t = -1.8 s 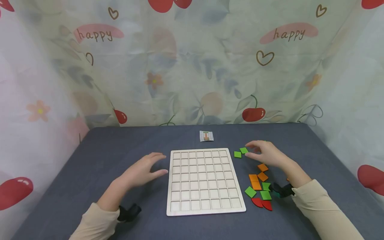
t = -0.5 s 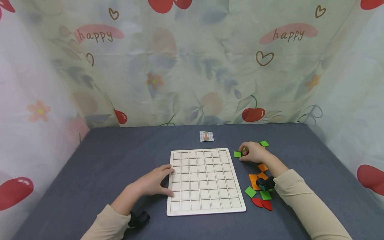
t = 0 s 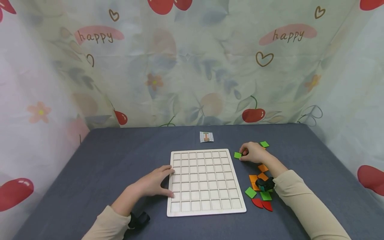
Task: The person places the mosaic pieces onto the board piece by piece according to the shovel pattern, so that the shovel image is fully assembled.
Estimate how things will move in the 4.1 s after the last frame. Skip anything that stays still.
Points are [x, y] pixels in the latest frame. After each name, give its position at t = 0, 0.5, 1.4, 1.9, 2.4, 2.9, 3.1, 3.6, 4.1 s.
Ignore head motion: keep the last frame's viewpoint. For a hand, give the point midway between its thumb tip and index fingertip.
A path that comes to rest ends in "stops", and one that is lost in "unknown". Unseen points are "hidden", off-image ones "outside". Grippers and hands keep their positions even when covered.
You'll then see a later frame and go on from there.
green square tile: [238, 155] [232, 150] [212, 152] [209, 153] stops
right hand: [238, 155] [233, 150] [214, 153] [210, 153] [209, 153] [213, 150] [221, 147] [240, 145] [242, 149]

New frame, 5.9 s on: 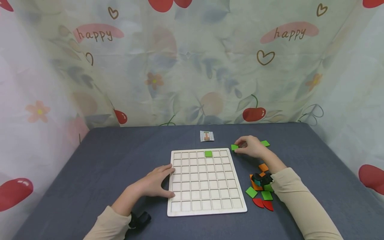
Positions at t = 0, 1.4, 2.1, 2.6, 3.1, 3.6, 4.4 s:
green square tile: [235, 147] [208, 152] [202, 153] stops
right hand: [234, 147] [207, 152] [201, 153] [199, 152] [201, 151] [222, 145] [262, 139]

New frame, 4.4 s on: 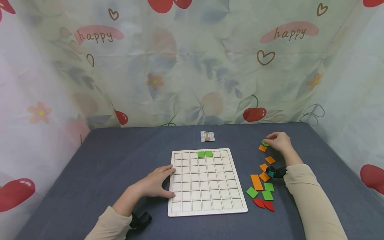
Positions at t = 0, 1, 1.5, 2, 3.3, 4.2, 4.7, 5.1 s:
green square tile: [265, 143] [265, 142] [260, 140] [249, 140] [211, 149] [195, 152] [194, 154] [193, 155]
right hand: [262, 139] [263, 142] [259, 140] [248, 140] [210, 148] [194, 152] stops

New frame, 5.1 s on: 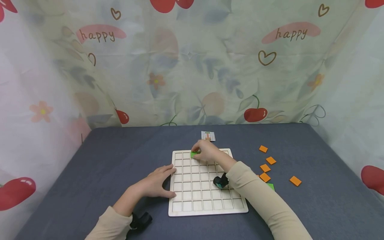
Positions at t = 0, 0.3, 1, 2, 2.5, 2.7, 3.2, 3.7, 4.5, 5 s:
orange square tile: [263, 149] [263, 149] hidden [264, 149] [263, 149] [263, 149] [262, 145] [255, 145] [238, 149] [224, 153]
right hand: [192, 153] [193, 152] [225, 142] [262, 148] [262, 149] [262, 149] [261, 146] [254, 146] [238, 149] [224, 153]

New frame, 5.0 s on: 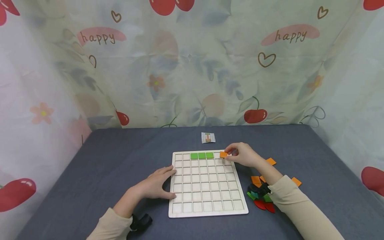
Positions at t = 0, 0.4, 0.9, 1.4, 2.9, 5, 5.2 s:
orange square tile: [224, 155] [214, 158] [206, 159] [203, 162] stops
orange square tile: [271, 161] [271, 161] [271, 161] [271, 161] [271, 161] [258, 157] [253, 159]
right hand: [224, 155] [215, 157] [208, 159] [205, 161] [219, 155] [254, 158] [250, 159]

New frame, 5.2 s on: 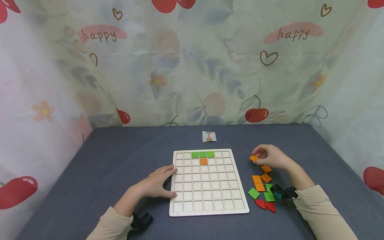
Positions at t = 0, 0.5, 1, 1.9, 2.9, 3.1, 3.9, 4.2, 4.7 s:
orange square tile: [254, 158] [245, 160] [234, 162] [214, 165] [206, 169] stops
right hand: [251, 158] [243, 160] [233, 162] [214, 164] [205, 168] [204, 168] [210, 163] [225, 158] [256, 157]

